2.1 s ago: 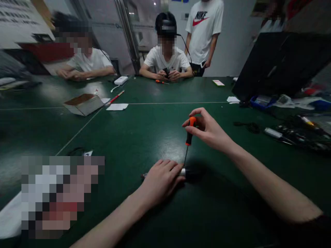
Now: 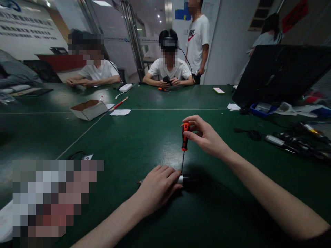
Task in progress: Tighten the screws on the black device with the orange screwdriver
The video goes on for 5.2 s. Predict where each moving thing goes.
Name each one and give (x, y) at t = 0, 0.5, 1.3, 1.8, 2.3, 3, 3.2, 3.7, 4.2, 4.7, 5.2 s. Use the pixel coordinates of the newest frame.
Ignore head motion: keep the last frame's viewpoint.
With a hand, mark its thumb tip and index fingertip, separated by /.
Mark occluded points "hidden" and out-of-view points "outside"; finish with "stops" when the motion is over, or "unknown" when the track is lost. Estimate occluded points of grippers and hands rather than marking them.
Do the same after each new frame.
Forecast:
orange and black screwdriver: (185, 143) (187, 143) (185, 143) (185, 143) (186, 143) (185, 142) (186, 141) (193, 125) (202, 140) (190, 158) (190, 152)
right hand: (184, 134)/(183, 124) (183, 134)/(187, 125) (183, 134)/(183, 125) (185, 133)/(181, 123) (185, 133)/(184, 123) (186, 133)/(182, 122) (187, 133)/(184, 122) (198, 119)/(197, 111) (199, 144)/(192, 142) (185, 168)/(183, 162) (183, 160)/(183, 157)

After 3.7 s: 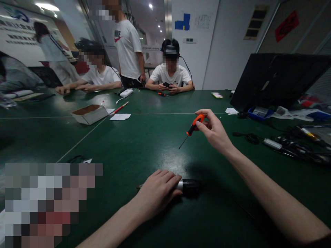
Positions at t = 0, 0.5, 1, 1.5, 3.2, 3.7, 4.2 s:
orange and black screwdriver: (191, 130) (200, 144) (189, 162) (189, 156) (305, 171) (193, 164) (219, 178)
black and silver corded device: (176, 185) (176, 186) (177, 188) (176, 188) (291, 163) (299, 165) (299, 165)
left hand: (181, 191)/(181, 182) (179, 193)/(182, 182) (179, 193)/(182, 184) (178, 194)/(182, 183) (178, 192)/(181, 186) (177, 190)/(179, 186) (175, 186)/(178, 182)
right hand: (196, 123)/(195, 116) (198, 148)/(191, 146) (184, 173)/(182, 166) (182, 165)/(183, 161) (292, 167)/(301, 171) (188, 165)/(186, 162) (179, 170)/(180, 163)

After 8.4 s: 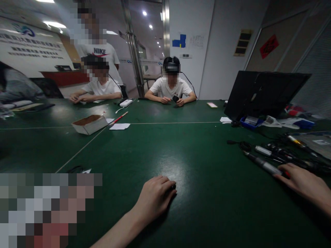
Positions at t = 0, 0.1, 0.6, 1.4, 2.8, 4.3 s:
orange and black screwdriver: (287, 175) (277, 174) (227, 182) (216, 189) (189, 168) (186, 180)
black and silver corded device: (270, 168) (263, 169) (213, 178) (173, 193) (176, 195) (173, 196)
left hand: (173, 190)/(176, 188) (173, 190)/(176, 188) (175, 191)/(180, 184) (172, 205)/(180, 182) (176, 197)/(182, 195) (178, 195)/(181, 203)
right hand: (275, 170)/(275, 172) (269, 171)/(268, 172) (222, 183)/(217, 177) (180, 200)/(176, 190) (185, 179)/(183, 168) (185, 190)/(181, 188)

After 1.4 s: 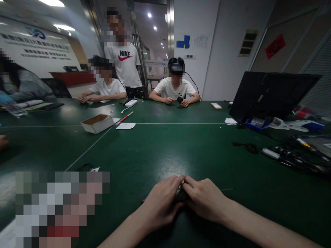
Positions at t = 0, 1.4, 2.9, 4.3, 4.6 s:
orange and black screwdriver: (223, 190) (198, 168) (196, 180) (191, 178) (190, 179)
left hand: (179, 205)/(187, 182) (183, 197)/(189, 196) (185, 195)/(188, 203) (185, 195)/(190, 197) (185, 195)/(189, 200)
right hand: (187, 200)/(182, 190) (194, 179)/(193, 168) (194, 190)/(191, 188) (191, 182)/(189, 180) (191, 187)/(185, 179)

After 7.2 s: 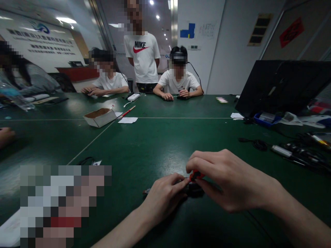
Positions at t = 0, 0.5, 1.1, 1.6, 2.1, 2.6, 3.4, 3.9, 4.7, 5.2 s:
orange and black screwdriver: (194, 176) (195, 182) (197, 182) (198, 179) (197, 178) (197, 177) (197, 178) (197, 177) (196, 177) (194, 178)
left hand: (184, 193)/(193, 186) (184, 194)/(192, 188) (183, 193)/(192, 186) (183, 194)/(190, 187) (183, 195)/(188, 183) (183, 195)/(184, 186) (183, 194)/(188, 181) (182, 194)/(189, 180) (182, 194)/(189, 182) (183, 194)/(190, 183)
right hand: (200, 183)/(191, 179) (198, 189)/(198, 185) (199, 188)/(197, 185) (197, 183)/(199, 180) (195, 183)/(199, 178) (196, 181)/(196, 176) (200, 182)/(196, 180) (199, 181)/(196, 180) (195, 181)/(197, 178) (195, 183)/(199, 181)

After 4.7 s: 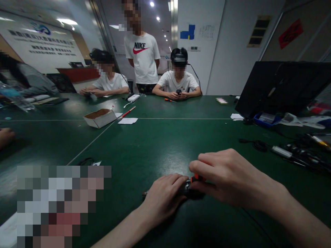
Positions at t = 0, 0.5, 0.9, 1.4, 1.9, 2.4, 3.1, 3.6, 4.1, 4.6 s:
right hand: (195, 182)/(197, 179) (195, 184)/(199, 182) (201, 183)/(196, 182) (201, 182)/(197, 181) (199, 182)/(201, 180) (195, 186)/(202, 183) (194, 186)/(201, 182) (197, 180)/(198, 179) (201, 182)/(197, 181) (202, 186)/(198, 185)

